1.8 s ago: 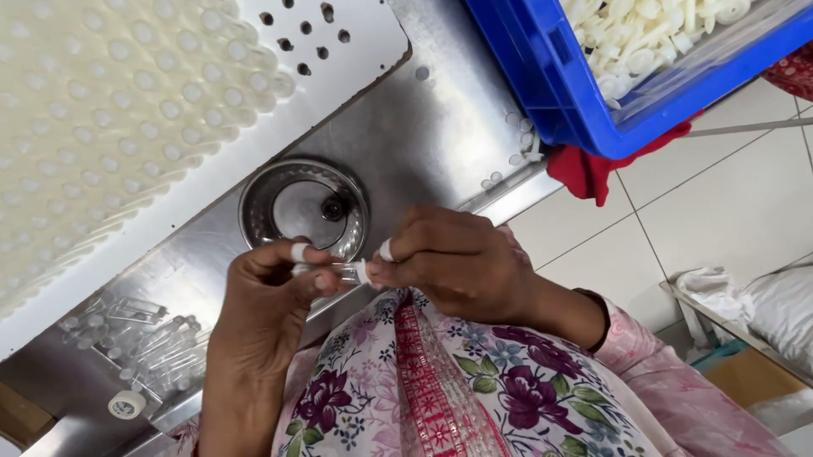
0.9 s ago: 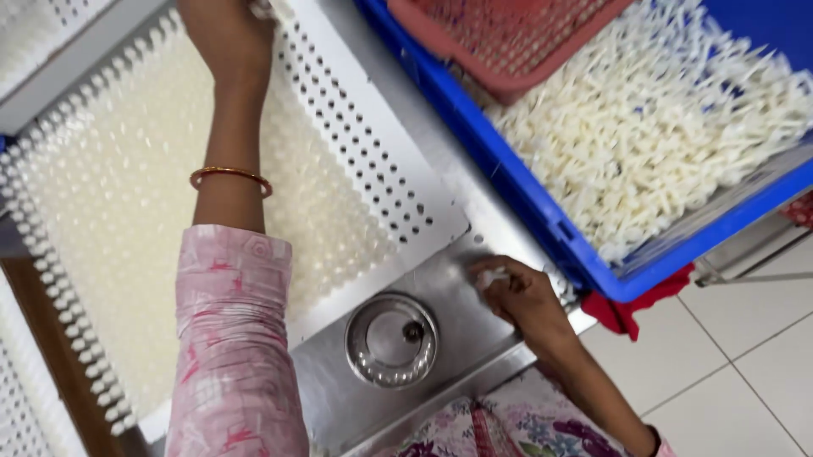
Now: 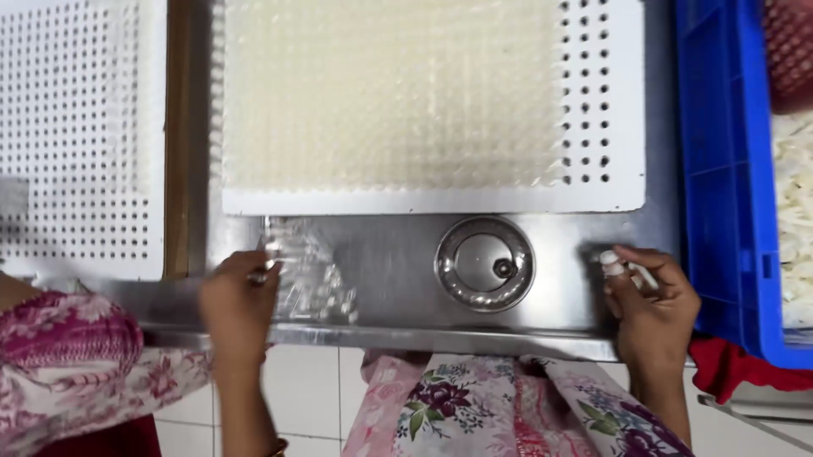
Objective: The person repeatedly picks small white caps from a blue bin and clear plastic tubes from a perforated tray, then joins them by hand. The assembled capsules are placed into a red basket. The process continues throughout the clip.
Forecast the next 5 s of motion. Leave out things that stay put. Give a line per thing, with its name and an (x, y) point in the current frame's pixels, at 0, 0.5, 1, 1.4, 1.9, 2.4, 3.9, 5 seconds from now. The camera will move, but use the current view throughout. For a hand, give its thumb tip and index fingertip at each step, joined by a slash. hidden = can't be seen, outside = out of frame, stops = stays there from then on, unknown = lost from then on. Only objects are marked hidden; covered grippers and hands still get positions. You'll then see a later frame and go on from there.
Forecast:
clear plastic tube: hidden (320, 263) (413, 267) (498, 271) (518, 255) hidden hidden hidden
clear plastic tube: hidden hidden hidden hidden hidden hidden (271, 258) (491, 288)
handful of white pointed caps: (628, 269) (600, 285) (613, 276) (565, 313) (581, 270) (640, 269) (566, 274) (583, 278)
left hand: (277, 268)/(266, 256) (329, 267)/(326, 248) (485, 289)/(482, 282) (496, 280)/(499, 263) (533, 270)/(532, 246) outside (269, 260)/(273, 247) (493, 298)/(490, 289)
right hand: (611, 270)/(618, 252) (579, 281)/(579, 272) (597, 271)/(604, 258) (559, 310)/(557, 302) (555, 275)/(553, 269) (636, 273)/(624, 250) (558, 278)/(558, 263) (573, 276)/(578, 265)

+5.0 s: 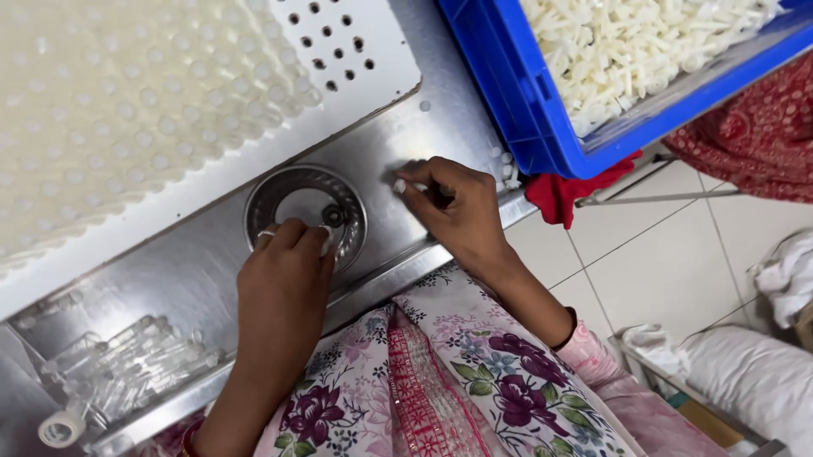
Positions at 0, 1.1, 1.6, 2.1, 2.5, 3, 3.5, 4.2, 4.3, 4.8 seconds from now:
clear plastic tube: (325, 241) outside hidden hidden hidden hidden hidden hidden hidden hidden
clear plastic tube: hidden hidden hidden hidden (135, 336) (211, 303) (256, 279) (333, 238) (335, 233) hidden
handful of white pointed caps: (412, 187) (473, 203) (442, 204) (426, 208) (427, 204) (419, 200) (422, 198) (365, 235) (366, 227) hidden
left hand: (332, 250)/(326, 242) outside outside (56, 328)/(32, 336) (155, 334)/(135, 320) (221, 312)/(199, 292) (331, 269)/(340, 247) (336, 253)/(325, 229) (344, 238)/(330, 215) outside
right hand: (402, 189)/(402, 175) (456, 216)/(464, 204) (433, 212)/(436, 183) (424, 212)/(432, 208) (418, 206)/(430, 202) (413, 203)/(418, 197) (415, 200)/(425, 190) (381, 238)/(372, 226) (395, 236)/(385, 217) (550, 134)/(577, 70)

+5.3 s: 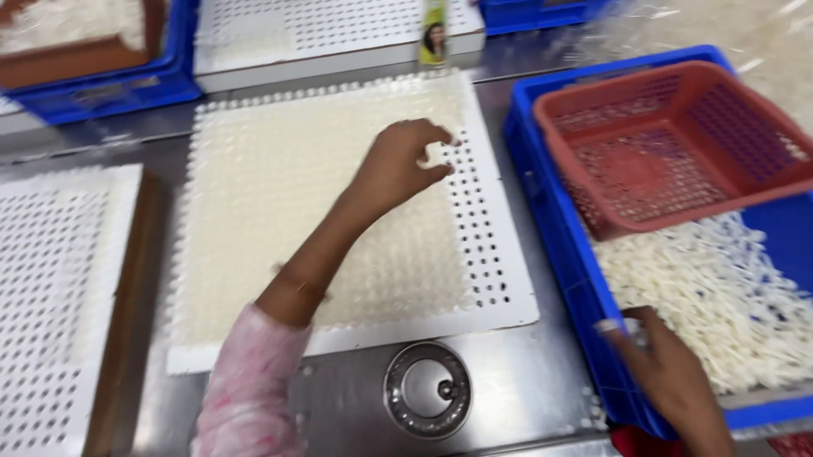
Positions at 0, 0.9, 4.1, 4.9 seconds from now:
clear plastic tube: hidden hidden (406, 416) (410, 397)
handful of white pointed caps: hidden (740, 324) hidden (527, 401)
left hand: (451, 173)/(452, 145) (150, 443)/(126, 411) (412, 429)/(417, 407) (413, 407)/(419, 387)
right hand: (607, 337)/(625, 323) (748, 297)/(748, 297) unknown

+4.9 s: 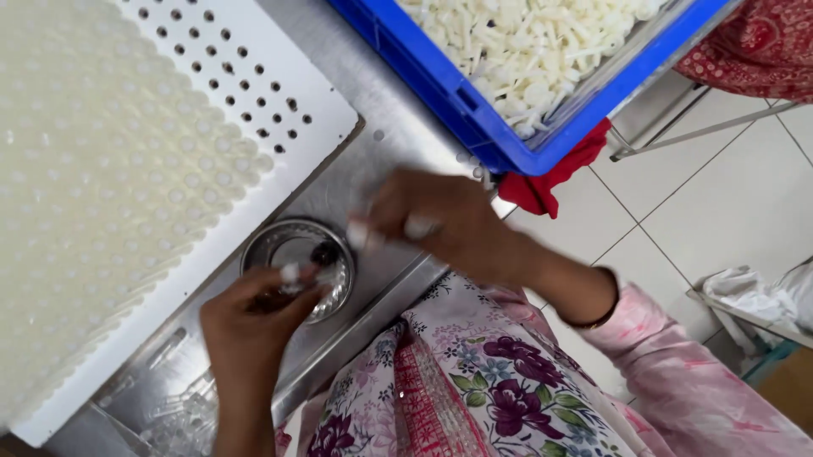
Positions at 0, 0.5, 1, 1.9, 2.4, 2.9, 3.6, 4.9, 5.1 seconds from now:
clear plastic tube: hidden hidden hidden hidden (127, 439) (272, 362) (309, 294) hidden hidden
handful of white pointed caps: (400, 230) (385, 255) (434, 208) (423, 197) (428, 210) (417, 215) (409, 266) (448, 209) (440, 218)
left hand: (310, 289)/(302, 268) (314, 287)/(297, 270) outside outside (140, 427)/(114, 432) (281, 363)/(272, 349) (314, 298)/(307, 280) unknown
right hand: (384, 231)/(375, 225) (363, 270)/(325, 251) (421, 191)/(397, 187) (416, 170)/(395, 148) (418, 192)/(394, 178) (438, 209)/(426, 181) (375, 284)/(367, 273) (460, 192)/(442, 182) (444, 189)/(426, 188)

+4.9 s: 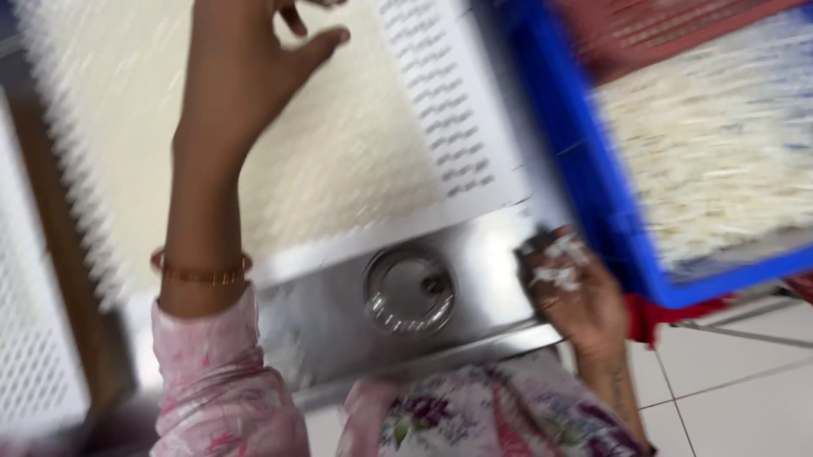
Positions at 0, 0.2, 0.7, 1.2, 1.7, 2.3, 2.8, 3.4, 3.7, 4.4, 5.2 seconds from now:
clear plastic tube: hidden (277, 271) (347, 304) (433, 275) (437, 293) hidden hidden hidden hidden hidden hidden
clear plastic tube: hidden hidden hidden hidden hidden hidden hidden (288, 333) (317, 317) (433, 295) (454, 285)
handful of white pointed caps: (560, 263) (557, 266) (542, 255) (523, 274) (538, 274) (556, 274) (550, 264) (566, 229) (563, 232) (569, 247) (522, 290)
right hand: (578, 253)/(563, 239) (571, 244)/(556, 237) (556, 246)/(545, 224) (514, 279)/(510, 264) (487, 301)/(485, 297) (572, 271)/(562, 247) (561, 256)/(551, 239) (588, 217)/(572, 200) (591, 218)/(581, 209) (579, 235)/(572, 232) (494, 290)/(487, 282)

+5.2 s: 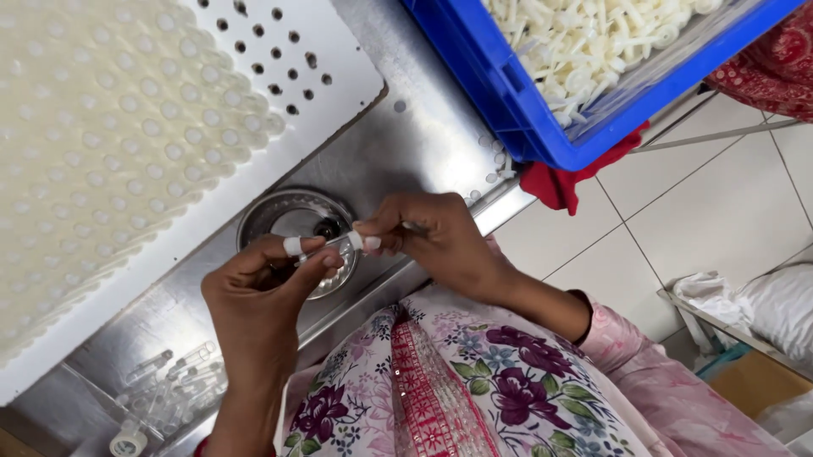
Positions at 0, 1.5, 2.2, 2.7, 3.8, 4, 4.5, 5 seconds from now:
clear plastic tube: hidden (116, 401) (311, 254) (326, 283) hidden hidden hidden hidden
handful of white pointed caps: (406, 228) (427, 204) (426, 165) (366, 257) hidden hidden (433, 171) (424, 165)
left hand: (323, 255)/(313, 240) (123, 407)/(104, 397) (310, 271)/(310, 253) (311, 286)/(305, 271) outside outside (90, 347)/(75, 339) (194, 344)/(172, 326)
right hand: (376, 239)/(365, 233) (405, 173)/(415, 186) (425, 147)/(437, 160) (367, 277)/(361, 269) (400, 201)/(386, 165) (392, 201)/(371, 172) (441, 171)/(410, 156) (423, 164)/(416, 142)

